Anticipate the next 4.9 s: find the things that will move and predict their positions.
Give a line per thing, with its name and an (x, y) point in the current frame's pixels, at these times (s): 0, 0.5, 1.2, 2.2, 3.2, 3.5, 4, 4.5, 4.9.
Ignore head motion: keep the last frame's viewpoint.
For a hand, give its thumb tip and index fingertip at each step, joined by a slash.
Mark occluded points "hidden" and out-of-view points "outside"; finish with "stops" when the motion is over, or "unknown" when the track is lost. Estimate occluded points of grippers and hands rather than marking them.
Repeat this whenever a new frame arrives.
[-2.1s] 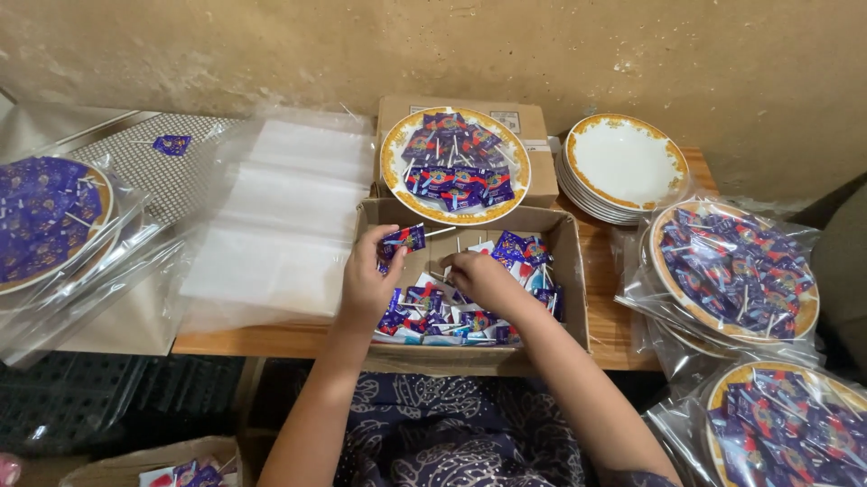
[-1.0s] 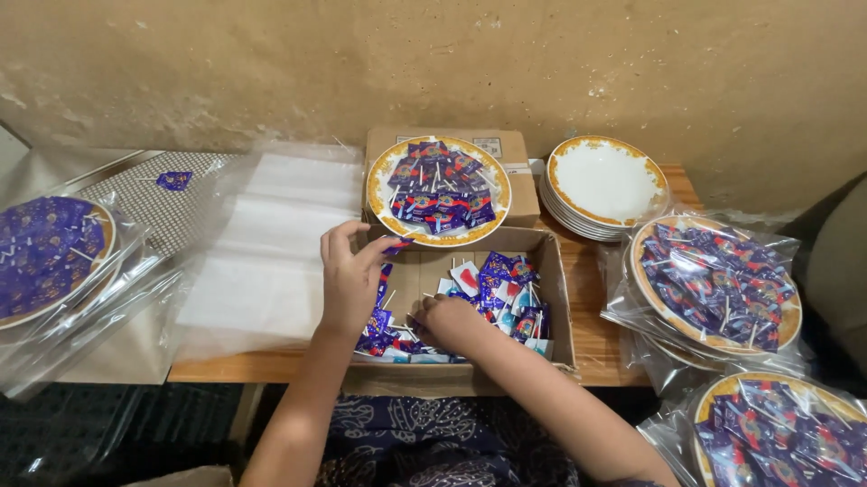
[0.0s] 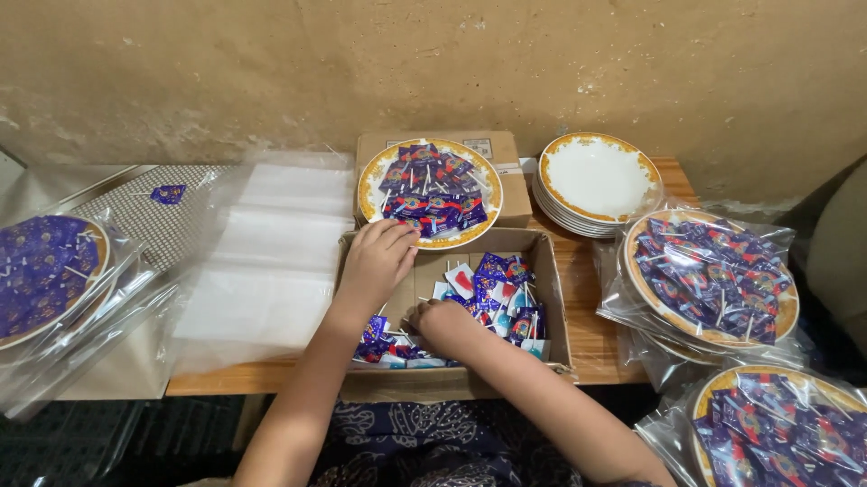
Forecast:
purple-wrapped lollipop: hidden (447, 285) (446, 243) (451, 230) (452, 226) (452, 226) hidden hidden hidden
left hand: (414, 247)/(416, 237) (374, 284)/(381, 270) (382, 285)/(389, 278) (384, 287)/(393, 280) (424, 346)/(424, 333) (420, 325)/(416, 324) (393, 297)/(399, 274) stops
right hand: (421, 340)/(418, 326) (451, 289)/(451, 279) (458, 245)/(455, 248) (453, 260)/(459, 235) (455, 313)/(453, 294) (453, 311)/(446, 298) (462, 247)/(460, 244) (444, 242)/(442, 241) (440, 247)/(444, 245)

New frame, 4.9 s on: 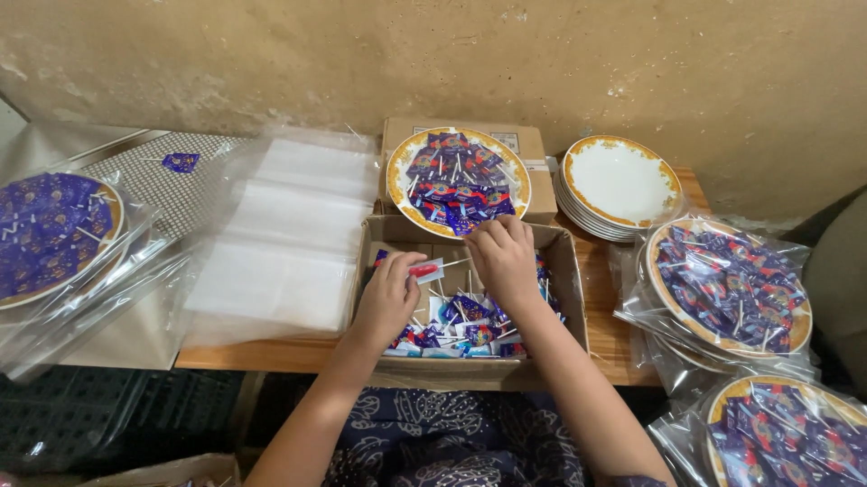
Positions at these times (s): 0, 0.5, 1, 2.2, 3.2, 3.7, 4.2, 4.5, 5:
purple-wrapped lollipop: (463, 225) (465, 233) (514, 283) (517, 241) (470, 220) (467, 221) hidden hidden hidden
red lollipop in purple wrapper: (427, 271) (420, 264) (418, 290) (431, 275) hidden hidden hidden hidden hidden
blue lollipop in purple wrapper: hidden hidden hidden hidden (410, 257) (426, 268) (496, 194) (484, 197) (472, 200)
left hand: (409, 280)/(423, 257) (405, 272)/(412, 258) (404, 283)/(425, 280) (420, 283)/(417, 266) (407, 261)/(408, 251) (418, 271)/(422, 262) (411, 265)/(411, 250) stops
right hand: (466, 238)/(470, 236) (477, 240)/(469, 231) (515, 293)/(505, 268) (516, 271)/(519, 229) (475, 236)/(474, 227) (460, 274)/(458, 274) (517, 221)/(519, 220) (507, 218)/(507, 218) (490, 205)/(490, 203)

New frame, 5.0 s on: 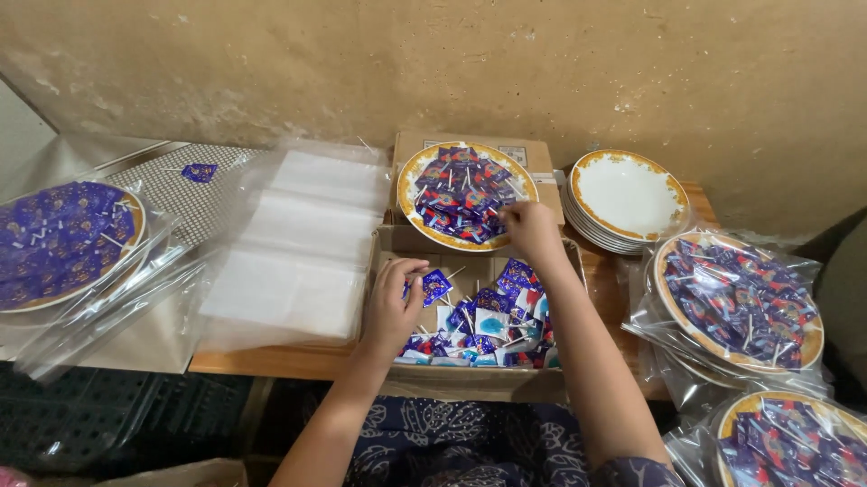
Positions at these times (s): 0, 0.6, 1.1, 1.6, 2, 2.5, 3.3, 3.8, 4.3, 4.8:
purple-wrapped lollipop: hidden hidden hidden hidden (527, 296) (519, 248) (497, 217) (498, 219) hidden hidden
blue lollipop in purple wrapper: hidden hidden hidden hidden (455, 315) (438, 311) (450, 294) (477, 235) (485, 219) hidden
left hand: (419, 277)/(426, 264) (445, 308)/(452, 299) (479, 314)/(486, 307) (496, 331)/(495, 328) (442, 321)/(444, 318) (409, 319)/(414, 319) (419, 309)/(424, 307) (454, 244)/(453, 249) (483, 216)/(475, 210) (455, 302)/(453, 298)
right hand: (500, 216)/(500, 215) (530, 285)/(528, 283) (541, 306)/(546, 306) (528, 286)/(526, 281) (527, 315)/(538, 309) (539, 275)/(548, 267) (515, 217)/(518, 215) (558, 255)/(559, 254) (569, 266)/(567, 265) (547, 333)/(546, 314)

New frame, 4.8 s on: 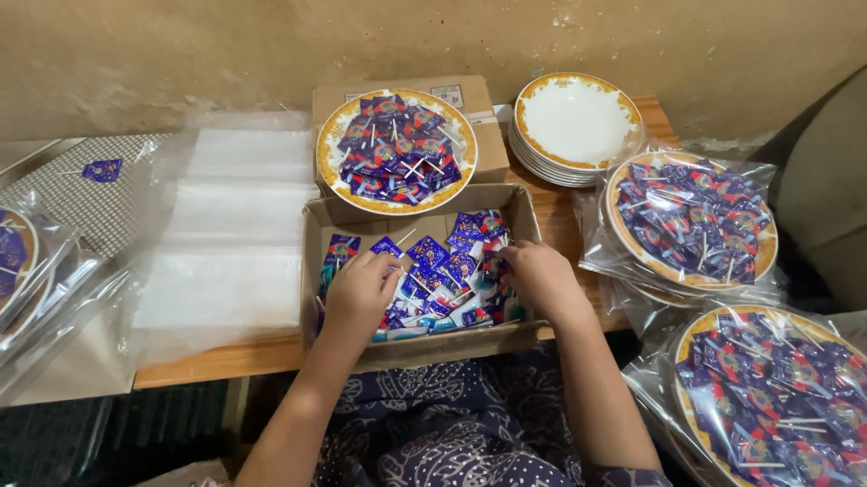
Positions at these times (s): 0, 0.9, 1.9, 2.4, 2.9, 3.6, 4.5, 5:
gold-rimmed plate of lollipops: (396, 152) (396, 152) (396, 152) (396, 152) (395, 152) (395, 144) (403, 122) (404, 126)
purple-wrapped lollipop: hidden (411, 270) (368, 196) (387, 179) hidden hidden hidden hidden
purple-wrapped lollipop: hidden (460, 239) (444, 185) (425, 180) hidden hidden hidden hidden
left hand: (401, 270)/(399, 266) (392, 281)/(397, 278) (344, 214)/(347, 214) (383, 198)/(376, 197) (332, 190)/(298, 160) (328, 190)/(328, 187) (370, 300)/(341, 271) (363, 260)/(365, 243)
right hand: (505, 284)/(503, 264) (466, 268)/(451, 267) (464, 195)/(466, 190) (438, 187)/(444, 184) (470, 165)/(477, 161) (444, 177)/(453, 166) (423, 187)/(451, 162) (520, 186)/(517, 187)

